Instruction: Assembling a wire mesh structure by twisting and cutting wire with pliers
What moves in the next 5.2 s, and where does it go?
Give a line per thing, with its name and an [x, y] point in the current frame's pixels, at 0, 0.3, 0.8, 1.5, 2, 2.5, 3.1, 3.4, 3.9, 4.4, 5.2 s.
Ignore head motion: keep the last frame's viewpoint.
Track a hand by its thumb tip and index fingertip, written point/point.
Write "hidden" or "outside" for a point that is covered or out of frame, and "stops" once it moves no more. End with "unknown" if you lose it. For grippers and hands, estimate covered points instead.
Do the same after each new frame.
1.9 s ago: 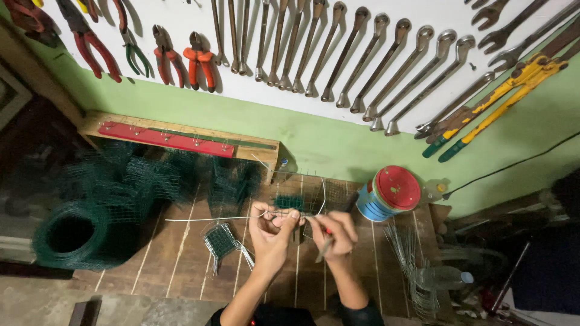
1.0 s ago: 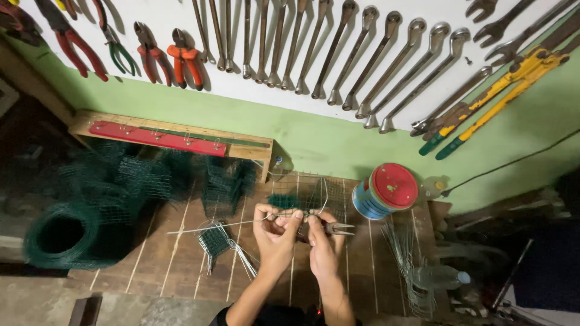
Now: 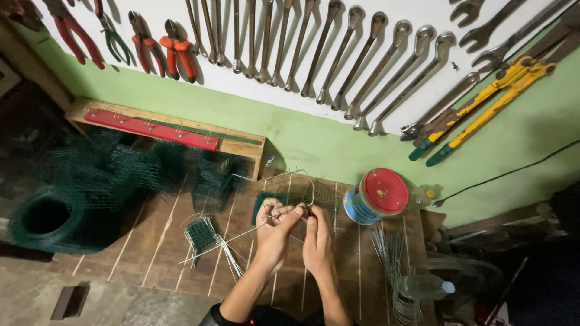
left hand: [295, 211]/[279, 205] [294, 212]/[281, 210] [296, 215]/[283, 216] [296, 218]/[281, 214] [299, 219]/[285, 214] [297, 213]/[280, 211] [302, 216]/[287, 222] [302, 218]/[286, 223] [300, 216]/[284, 220] [302, 218]/[287, 221] [304, 222]/[283, 220]
right hand: [312, 217]/[306, 206] [304, 219]/[302, 212] [307, 217]/[302, 210] [308, 216]/[311, 209] [308, 224]/[316, 207] [309, 221]/[307, 212] [314, 219]/[303, 231] [315, 219]/[304, 234] [312, 221]/[299, 229] [312, 223]/[304, 216] [311, 222]/[305, 220]

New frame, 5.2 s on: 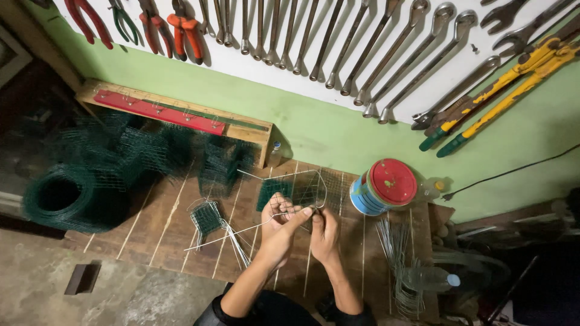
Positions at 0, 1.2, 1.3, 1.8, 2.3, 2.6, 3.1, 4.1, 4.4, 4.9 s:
left hand: [307, 212]/[286, 209] [294, 204]/[281, 198] [292, 204]/[281, 195] [279, 197]/[259, 174] [259, 182]/[254, 171] [261, 182]/[254, 165] [279, 186]/[272, 173] [274, 192]/[266, 174] [272, 195]/[267, 176] [275, 197]/[271, 181]
right hand: [315, 212]/[309, 211] [322, 205]/[319, 203] [328, 198]/[322, 190] [311, 182]/[309, 177] [289, 195]/[276, 188] [283, 189]/[284, 181] [293, 185]/[294, 178] [284, 194]/[289, 185] [282, 196]/[288, 189] [286, 197]/[285, 193]

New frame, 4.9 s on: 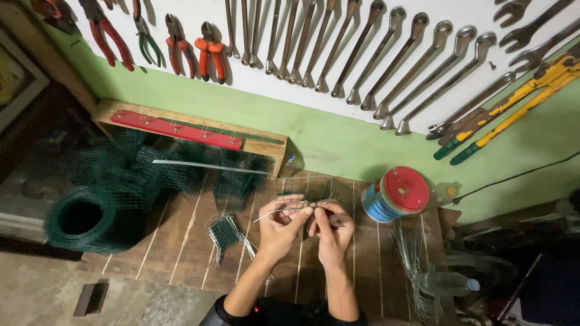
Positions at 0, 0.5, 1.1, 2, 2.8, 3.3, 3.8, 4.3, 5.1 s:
left hand: [308, 211]/[303, 195] [298, 202]/[291, 190] [301, 205]/[297, 196] [298, 209]/[297, 195] [298, 209]/[296, 200] [296, 207]/[292, 190] [302, 214]/[298, 197] [298, 211]/[297, 197] [303, 219]/[307, 207]
right hand: [318, 210]/[318, 207] [320, 212]/[306, 213] [316, 209]/[303, 223] [310, 215]/[321, 203] [310, 215]/[302, 230] [309, 216]/[315, 218] [323, 214]/[320, 207] [317, 221]/[323, 209] [311, 230]/[323, 212]

